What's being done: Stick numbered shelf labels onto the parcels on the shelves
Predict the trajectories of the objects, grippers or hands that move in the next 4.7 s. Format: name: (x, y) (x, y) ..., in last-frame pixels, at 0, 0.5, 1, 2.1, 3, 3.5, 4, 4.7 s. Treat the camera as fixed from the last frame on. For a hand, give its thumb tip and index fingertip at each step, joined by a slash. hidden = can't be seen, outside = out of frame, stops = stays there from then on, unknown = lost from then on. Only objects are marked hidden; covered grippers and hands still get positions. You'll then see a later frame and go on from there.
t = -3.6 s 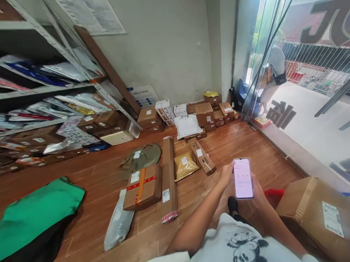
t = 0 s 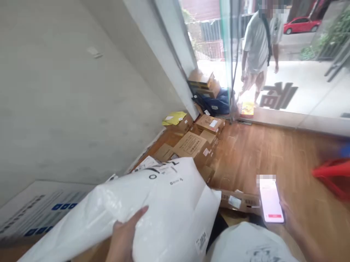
smartphone: (271, 200) outside outside outside outside outside outside outside
right hand: (276, 201)/(271, 191) outside outside outside outside outside outside outside

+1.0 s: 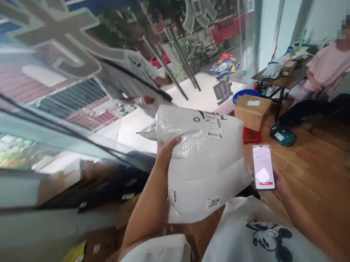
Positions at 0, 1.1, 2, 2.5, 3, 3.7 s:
smartphone: (264, 168) (264, 109) (288, 73) (294, 71) (293, 69) (286, 69)
large white 361° mailer bag: (201, 160) (223, 106) (255, 78) (262, 75) (260, 74) (254, 75)
left hand: (181, 137)/(176, 131) (214, 101)/(208, 99) (250, 72)/(244, 72) (257, 68)/(252, 69) (257, 68)/(250, 68) (250, 68)/(244, 68)
right hand: (270, 165)/(261, 158) (269, 106)/(266, 107) (290, 75)/(286, 72) (296, 75)/(293, 70) (294, 72)/(291, 69) (287, 72)/(284, 69)

